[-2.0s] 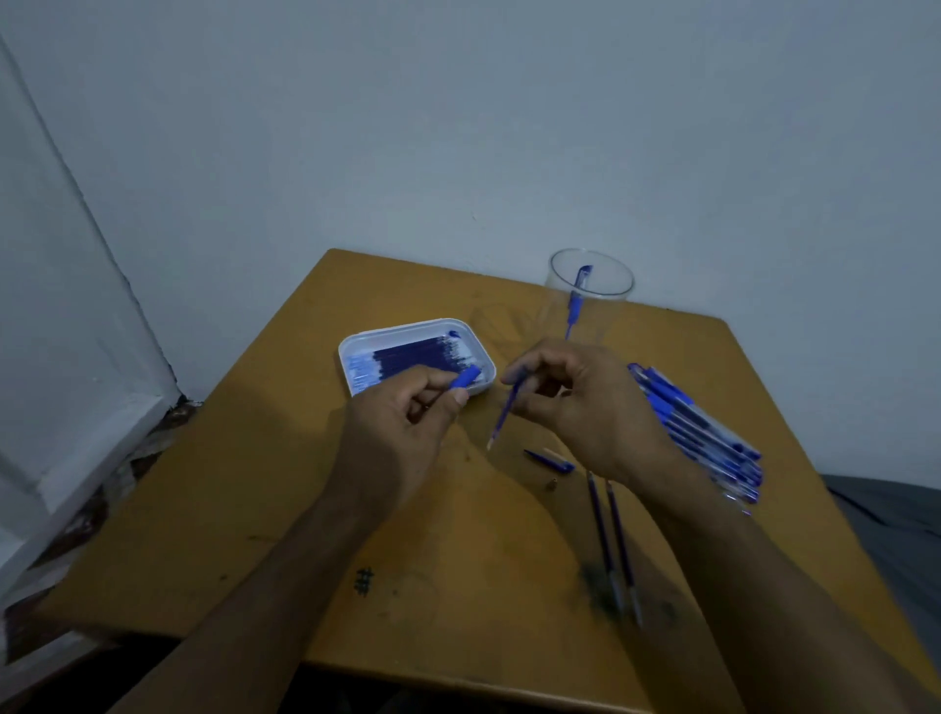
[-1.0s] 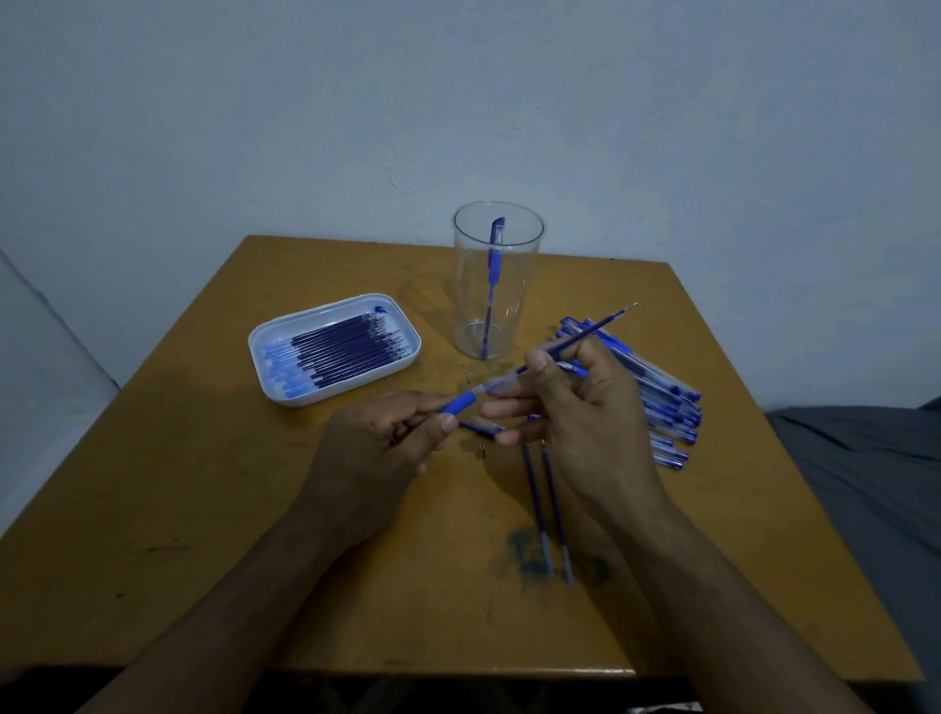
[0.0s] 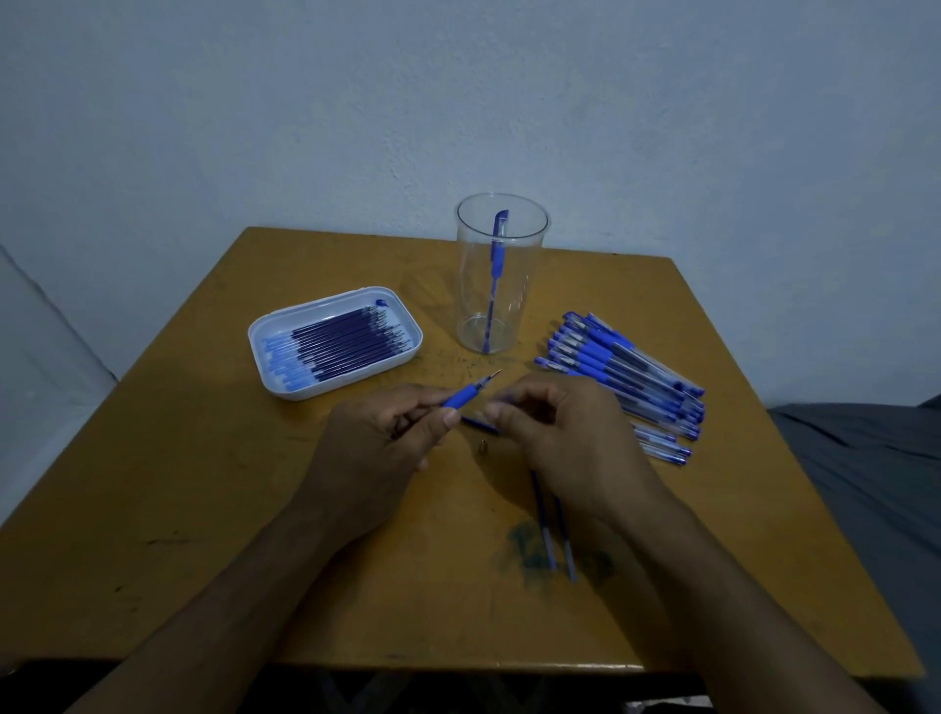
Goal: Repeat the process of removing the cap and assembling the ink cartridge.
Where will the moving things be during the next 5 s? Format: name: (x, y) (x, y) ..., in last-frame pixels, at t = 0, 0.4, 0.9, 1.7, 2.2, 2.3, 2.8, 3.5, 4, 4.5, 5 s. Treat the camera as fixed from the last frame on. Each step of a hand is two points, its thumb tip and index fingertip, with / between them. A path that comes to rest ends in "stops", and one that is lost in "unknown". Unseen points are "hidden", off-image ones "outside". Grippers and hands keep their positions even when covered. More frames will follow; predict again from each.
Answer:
clear pen with blue grip: (445, 406) (446, 410) (448, 414) (451, 421) (449, 421) (450, 423) (446, 420) (426, 390) (445, 405) (452, 412) (453, 412)
small metal pen tip: (482, 448) (495, 419) (513, 380) (496, 402) (495, 402) (495, 405) (492, 403) (468, 351) (497, 376) hidden hidden
pen cap with blue clip: (479, 424) (479, 424) (479, 424) (479, 424) (479, 424) (479, 424) (479, 424) (477, 413) (533, 363) (509, 386) (508, 386)
left hand: (454, 413)/(464, 388) (454, 416)/(466, 391) (454, 420)/(465, 396) (461, 428)/(468, 395) (459, 427)/(470, 396) (459, 429)/(471, 397) (459, 425)/(464, 390) (428, 395)/(432, 369) (449, 413)/(456, 379) stops
right hand: (491, 401)/(484, 404) (491, 428)/(478, 424) (522, 380)/(520, 377) (501, 383)/(502, 412) (499, 376)/(497, 400) (496, 395)/(493, 397) (493, 388)/(496, 401) (478, 412)/(479, 401) (535, 357)/(552, 342) (517, 382)/(527, 367) (505, 385)/(517, 373)

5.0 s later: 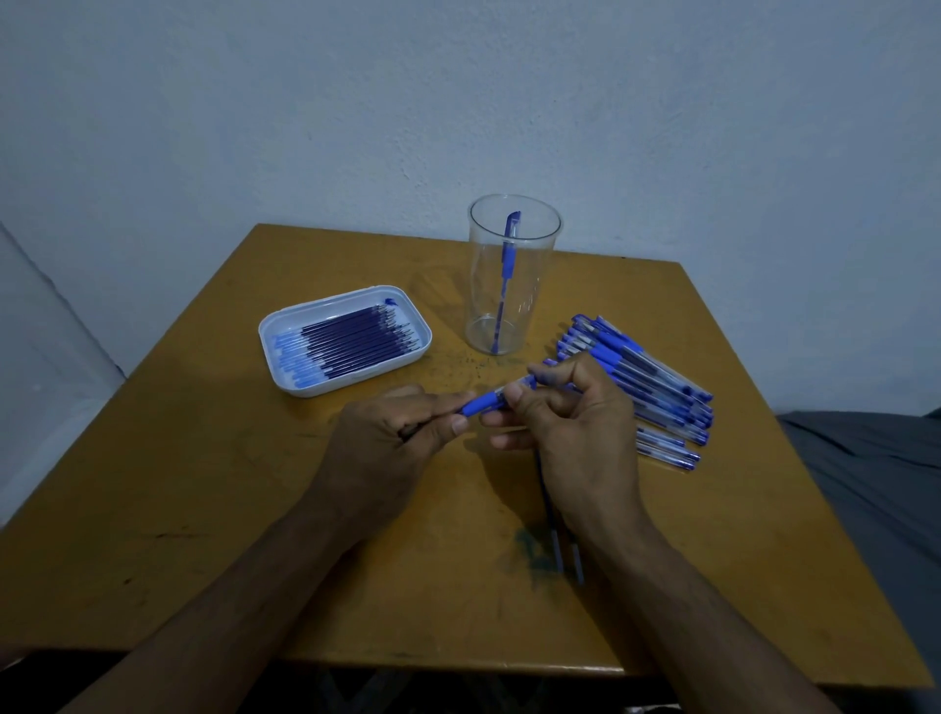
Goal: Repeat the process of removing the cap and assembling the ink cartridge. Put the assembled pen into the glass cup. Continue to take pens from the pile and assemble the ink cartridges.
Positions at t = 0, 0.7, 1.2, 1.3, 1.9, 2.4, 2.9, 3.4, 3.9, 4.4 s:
clear pen with blue grip: (463, 412) (588, 241) (542, 184) (532, 207) (510, 281) (496, 283) stops
pen cap with blue clip: (519, 387) (670, 190) (585, 114) (559, 152) (519, 224) (482, 225) stops
clear pen with blue grip: hidden (662, 461) (662, 461) (662, 461) (662, 461) (662, 461) (650, 456) (738, 440) (511, 445) (513, 418)
pen cap with blue clip: hidden (555, 421) (555, 421) (555, 421) (555, 421) (555, 421) (556, 418) (567, 359) (526, 404) (521, 407)
left hand: (462, 416)/(471, 381) (492, 410)/(485, 352) (488, 407)/(483, 366) (486, 406)/(482, 362) (486, 405)/(478, 362) (488, 407)/(479, 365) (489, 408)/(481, 365) (478, 400)/(476, 359) (484, 423)/(484, 418) (490, 430)/(491, 452)
right hand: (516, 386)/(528, 374) (643, 200)/(683, 162) (576, 135)/(582, 92) (549, 161)/(551, 135) (535, 195)/(526, 199) (589, 424)/(576, 417) (596, 426)/(590, 417) (575, 388)/(579, 362) (500, 405)/(499, 407) (505, 415)/(503, 414)

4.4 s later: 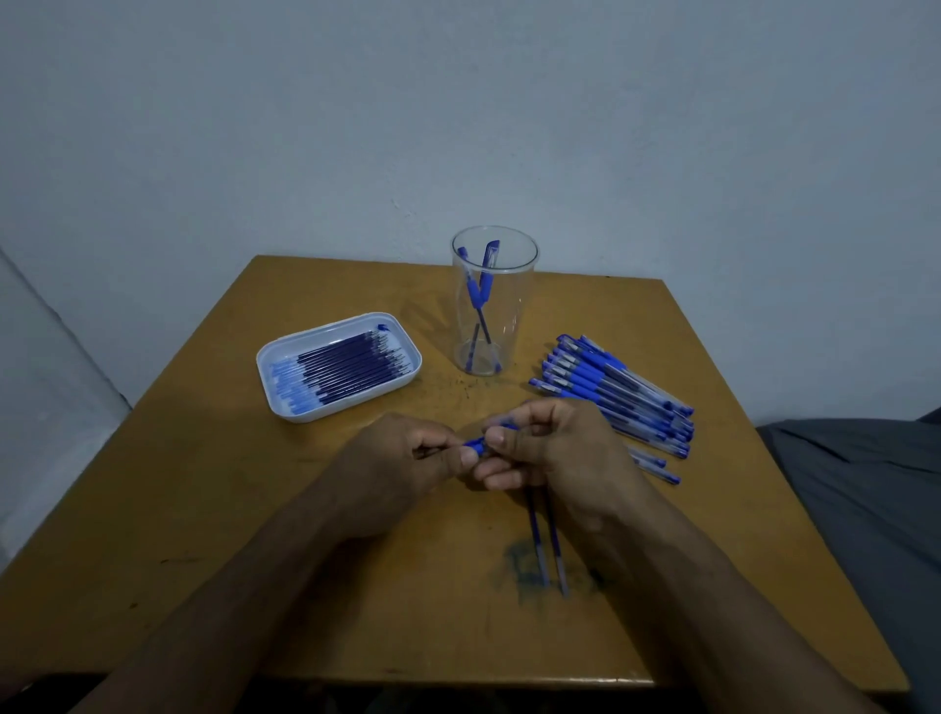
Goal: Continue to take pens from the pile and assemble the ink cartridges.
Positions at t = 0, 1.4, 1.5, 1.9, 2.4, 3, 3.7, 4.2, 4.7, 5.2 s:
clear pen with blue grip: (459, 453) (432, 425) (433, 430) (438, 455) (446, 453) (448, 456) (445, 456) (428, 432) (421, 439) (439, 448)
pen cap with blue clip: (501, 430) (475, 444) stops
small metal pen tip: hidden (461, 394) (468, 403) (483, 435) (491, 432) (489, 438) (488, 435) (482, 451) (476, 466) (477, 469)
blue ink refill: hidden hidden hidden hidden hidden hidden hidden (465, 395) (470, 401) (479, 417)
left hand: (476, 451)/(478, 473) (432, 420)/(441, 410) (439, 427)/(444, 419) (458, 459)/(462, 440) (457, 452)/(463, 447) (457, 456)/(463, 446) (458, 454)/(464, 446) (435, 425)/(440, 418) (443, 432)/(446, 421) (448, 450)/(459, 427)
right hand: (490, 436)/(489, 435) (476, 435)/(476, 427) (477, 436)/(474, 426) (485, 396)/(493, 449) (475, 439)/(475, 404) (486, 417)/(495, 439) (488, 420)/(490, 434) (478, 452)/(480, 446) (471, 460)/(468, 443) (488, 411)/(474, 417)

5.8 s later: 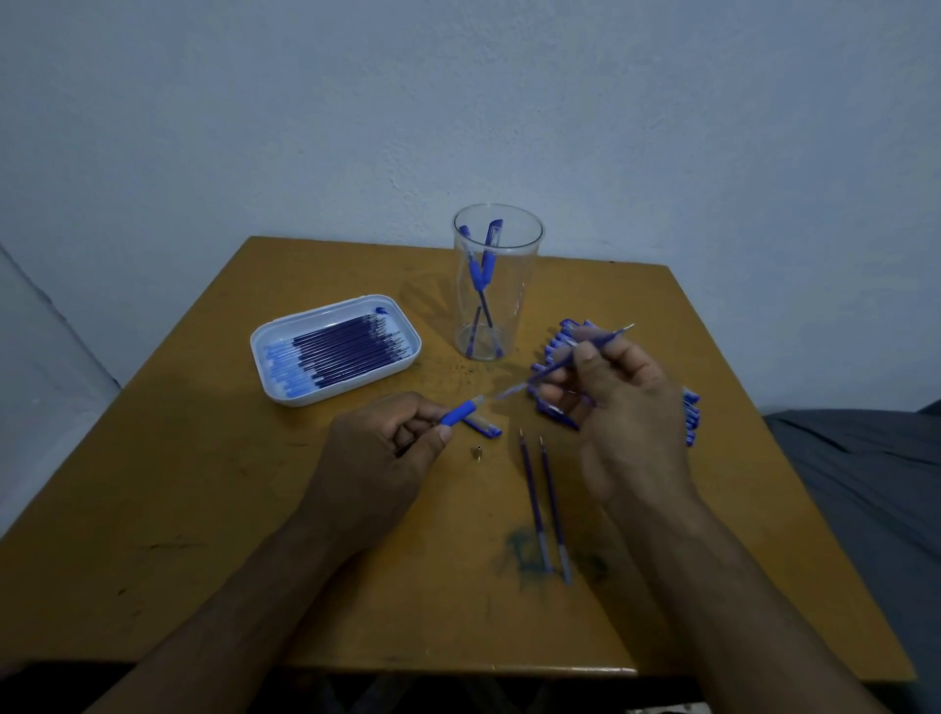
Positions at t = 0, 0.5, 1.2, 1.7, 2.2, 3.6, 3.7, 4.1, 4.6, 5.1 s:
clear pen with blue grip: (444, 423) (444, 421) (445, 422) (445, 423) (446, 422) (198, 334) (212, 332) (324, 349) (430, 395) (444, 412)
blue ink refill: (563, 362) (580, 504) hidden hidden hidden hidden hidden (563, 510) stops
blue ink refill: hidden hidden hidden hidden hidden hidden (311, 350) (384, 386) (554, 330) (560, 343)
left hand: (447, 429)/(458, 413) (444, 426)/(453, 413) (446, 428)/(455, 410) (446, 428)/(456, 410) (447, 428)/(454, 409) (205, 333)/(201, 333) (216, 332)/(218, 330) (328, 353)/(331, 343) (430, 403)/(439, 388) (444, 421)/(458, 399)
right hand: (583, 351)/(571, 336) (567, 455)/(559, 449) (511, 466)/(541, 465) (525, 467)/(550, 469) (520, 469)/(542, 473) (321, 353)/(311, 342) (321, 348)/(308, 335) (399, 349)/(368, 350) (514, 354)/(503, 359) (521, 362)/(507, 367)

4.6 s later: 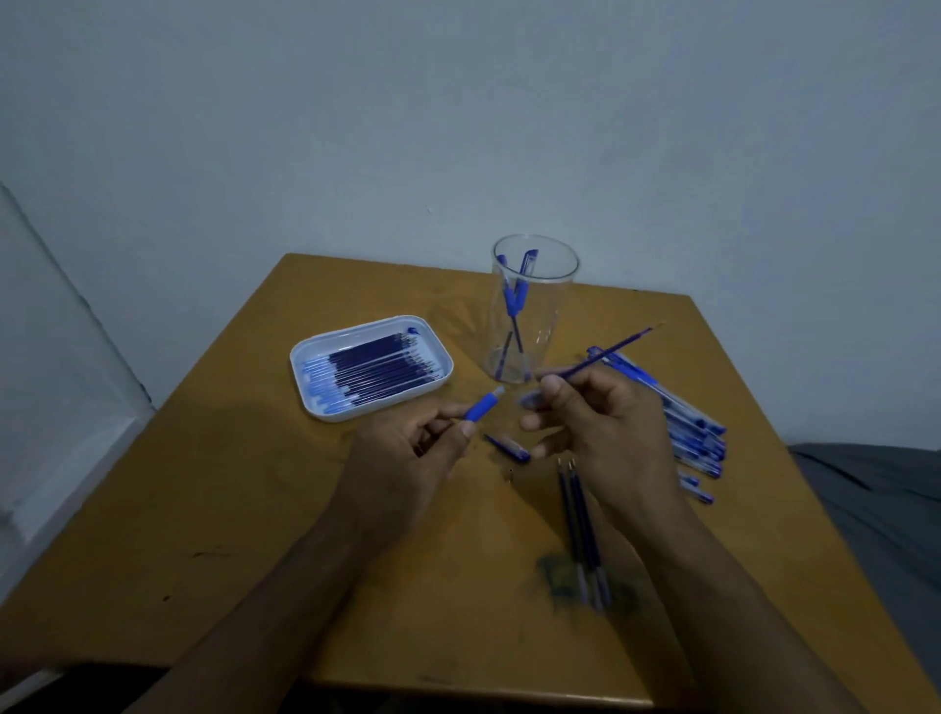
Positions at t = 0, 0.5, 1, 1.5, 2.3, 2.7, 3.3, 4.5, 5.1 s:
clear pen with blue grip: (469, 418) (480, 435) (483, 438) (486, 442) (486, 443) (488, 446) (486, 448) (485, 448) (462, 416)
small metal pen tip: (509, 476) (509, 476) (509, 476) (509, 476) (540, 415) (554, 413) (531, 430) (529, 432) (499, 381)
blue ink refill: (593, 361) (598, 374) (600, 377) (569, 396) (526, 419) (534, 424) hidden hidden hidden
left hand: (468, 426)/(478, 412) (481, 444)/(495, 423) (483, 444)/(497, 422) (486, 450)/(500, 424) (482, 449)/(499, 429) (486, 454)/(500, 431) (486, 457)/(501, 428) (489, 454)/(497, 420) (462, 422)/(463, 396)
right hand: (552, 382)/(540, 386) (559, 390)/(544, 395) (564, 395)/(549, 398) (557, 393)/(546, 414) (546, 422)/(538, 421) (561, 414)/(552, 408) (544, 406)/(539, 430) (538, 420)/(536, 428) (505, 445)/(517, 442)

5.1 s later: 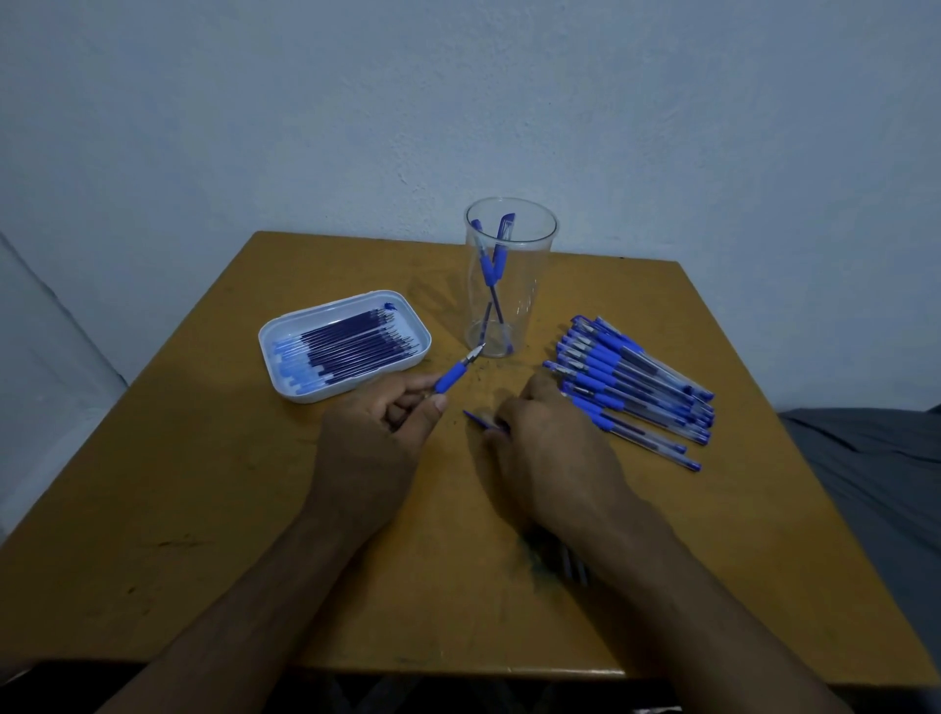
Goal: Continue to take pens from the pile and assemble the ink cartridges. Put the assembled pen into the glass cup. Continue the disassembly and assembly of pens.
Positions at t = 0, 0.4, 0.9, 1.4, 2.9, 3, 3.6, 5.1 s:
clear pen with blue grip: (437, 390) (446, 398) (456, 410) (463, 415) (581, 131) (559, 145) (502, 285) (497, 285)
pen cap with blue clip: (487, 423) (509, 387) (528, 373) (519, 386) (652, 55) (610, 72) (509, 225) (506, 227)
small metal pen tip: (475, 353) (489, 362) (505, 382) hidden hidden hidden hidden hidden
left hand: (437, 396)/(437, 370) (450, 404)/(455, 377) (460, 415)/(467, 384) (467, 420)/(475, 384) (485, 418)/(479, 371) (485, 419)/(479, 373) (482, 419)/(478, 362) (484, 421)/(477, 371)
right hand: (483, 418)/(497, 416) (518, 382)/(514, 361) (550, 370)/(546, 355) (538, 387)/(535, 374) (643, 67)/(668, 12) (607, 88)/(616, 43) (513, 212)/(507, 223) (588, 410)/(583, 390)

